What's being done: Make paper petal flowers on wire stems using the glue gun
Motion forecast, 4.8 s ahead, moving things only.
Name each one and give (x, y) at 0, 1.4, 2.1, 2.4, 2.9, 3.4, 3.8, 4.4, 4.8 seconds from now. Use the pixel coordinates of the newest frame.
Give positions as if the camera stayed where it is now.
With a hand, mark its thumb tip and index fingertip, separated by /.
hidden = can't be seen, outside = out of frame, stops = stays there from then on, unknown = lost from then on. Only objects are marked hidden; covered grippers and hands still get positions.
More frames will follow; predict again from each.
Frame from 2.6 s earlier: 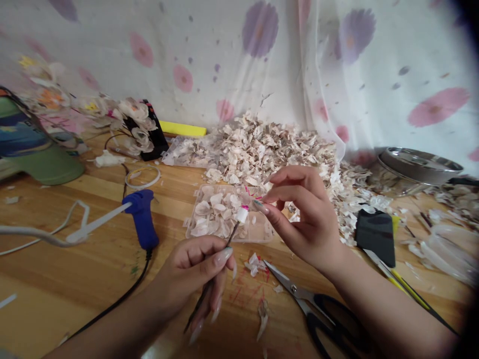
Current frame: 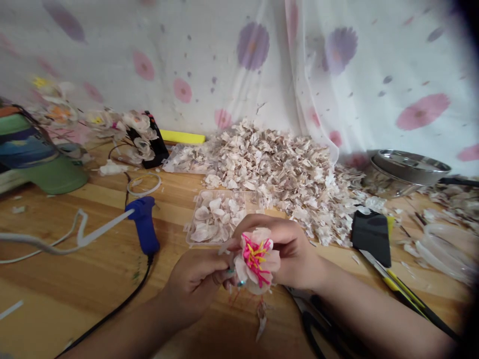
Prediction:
paper flower with pink and yellow center on wire stem: (256, 260) (257, 262) (216, 209) (217, 208) (222, 213) (237, 255) (248, 267) (245, 261) (230, 234)
left hand: (233, 266)/(244, 294) (228, 268)/(247, 277) (220, 242)/(228, 250) (221, 243)/(228, 252) (223, 247)/(229, 264) (222, 254)/(228, 262) (225, 255)/(227, 270) (229, 256)/(227, 266) (228, 250)/(232, 266)
right hand: (241, 277)/(231, 266) (243, 284)/(244, 288) (238, 226)/(238, 231) (238, 226)/(237, 233) (239, 230)/(237, 240) (238, 228)/(240, 233) (241, 224)/(228, 224) (242, 221)/(231, 220) (243, 220)/(245, 222)

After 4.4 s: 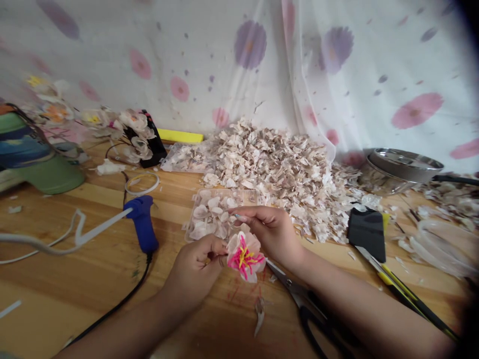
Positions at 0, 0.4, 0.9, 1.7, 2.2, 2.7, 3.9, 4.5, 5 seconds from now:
paper flower with pink and yellow center on wire stem: (244, 257) (229, 231) (223, 215) (234, 244) (235, 255) (239, 247) (240, 235) (239, 228) (222, 212)
left hand: (227, 253)/(225, 263) (226, 247)/(231, 262) (232, 242)/(229, 255) (223, 248)/(231, 255) (216, 245)/(219, 250) (216, 248)/(220, 250) (223, 244)/(222, 248) (226, 243)/(223, 251) (231, 236)/(228, 249)
right hand: (240, 218)/(230, 217) (241, 217)/(243, 220) (240, 219)/(224, 219) (236, 284)/(230, 268) (238, 245)/(232, 232) (243, 242)/(270, 252) (236, 233)/(227, 241) (239, 230)/(242, 246) (240, 220)/(236, 227)

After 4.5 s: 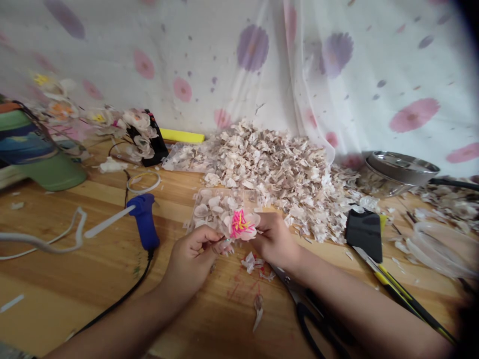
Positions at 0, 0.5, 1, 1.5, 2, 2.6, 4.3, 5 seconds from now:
paper flower with pink and yellow center on wire stem: (239, 226) (223, 211) (222, 208) (223, 208) (223, 206) (223, 202) outside (127, 319)
blue hot glue gun: (145, 219) (145, 219) (145, 219) (145, 219) (145, 219) (145, 219) (156, 204) (278, 358)
left hand: (226, 240)/(224, 248) (231, 234)/(229, 246) (232, 233)/(227, 246) (232, 234)/(227, 247) (231, 232)/(227, 245) (229, 228)/(226, 241) outside (108, 350)/outside
right hand: (240, 229)/(242, 244) (240, 219)/(237, 225) (242, 220)/(249, 233) (236, 223)/(238, 237) (233, 231)/(226, 245) (234, 236)/(226, 246) (117, 216)/(133, 214) outside

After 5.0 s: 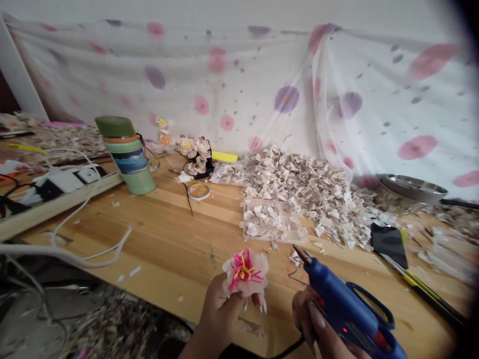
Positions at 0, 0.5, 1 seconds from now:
paper flower with pink and yellow center on wire stem: (245, 273) (245, 257) (262, 246)
blue hot glue gun: (346, 307) (333, 309) (321, 311)
left hand: (248, 283)/(257, 303) (258, 273)/(263, 301) (264, 272)/(265, 298)

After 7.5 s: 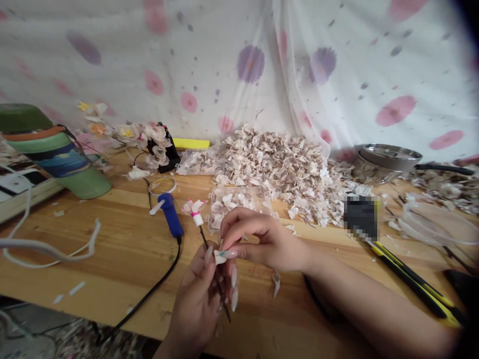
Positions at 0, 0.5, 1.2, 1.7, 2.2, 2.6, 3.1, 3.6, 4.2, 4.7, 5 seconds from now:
paper flower with pink and yellow center on wire stem: (197, 216) (168, 220) (175, 223) (185, 221) (231, 224) (238, 227) (245, 231) (247, 235) (249, 236) stops
small white paper petal: (220, 256) (225, 249) (231, 249) (232, 243) (265, 200) (256, 217) (249, 229) (250, 227) (251, 224) stops
left hand: (221, 254)/(224, 256) (222, 245)/(201, 264) (223, 245)/(207, 270) (229, 244)/(213, 266) (228, 249)/(234, 281) (234, 252)/(241, 284) (237, 259)/(242, 292) (240, 260)/(244, 294) (242, 260)/(246, 295) stops
right hand: (226, 258)/(221, 259) (232, 243)/(228, 235) (228, 255)/(232, 253) (227, 241)/(237, 241) (260, 201)/(264, 202) (262, 216)/(263, 217) (257, 226)/(253, 231) (258, 222)/(254, 226) (259, 217)/(256, 222) stops

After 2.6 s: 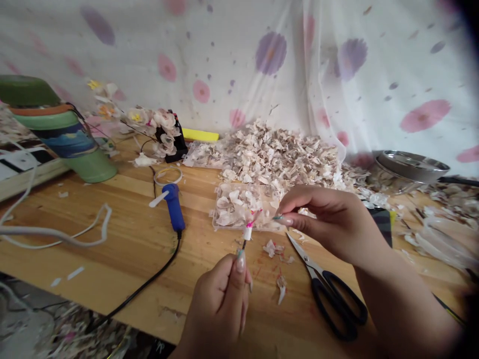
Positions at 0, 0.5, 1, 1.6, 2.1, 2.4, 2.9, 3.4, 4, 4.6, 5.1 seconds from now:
paper flower with pink and yellow center on wire stem: (249, 227) (254, 232) (258, 237) (259, 238) (261, 239) (261, 239) (254, 234) (242, 229) (243, 231) stops
small white paper petal: (274, 218) (265, 232) (264, 229) (265, 226) (266, 225) (268, 225) (262, 219) hidden hidden hidden hidden
left hand: (244, 255)/(248, 289) (245, 262)/(248, 298) (249, 263)/(251, 301) (251, 263)/(252, 302) (252, 266)/(253, 306) (253, 267)/(253, 306) (251, 264)/(248, 306) (239, 258)/(234, 305) (240, 268)/(242, 308) (238, 275)/(243, 310) (241, 268)/(244, 310)
right hand: (281, 219)/(281, 219) (274, 229)/(269, 234) (274, 225)/(270, 229) (276, 219)/(271, 224) (275, 219)/(271, 223) (275, 219)/(273, 224) (297, 206)/(294, 208) (274, 234)/(253, 233) (271, 238)/(252, 234) (275, 243)/(252, 239) (279, 247)/(256, 245)

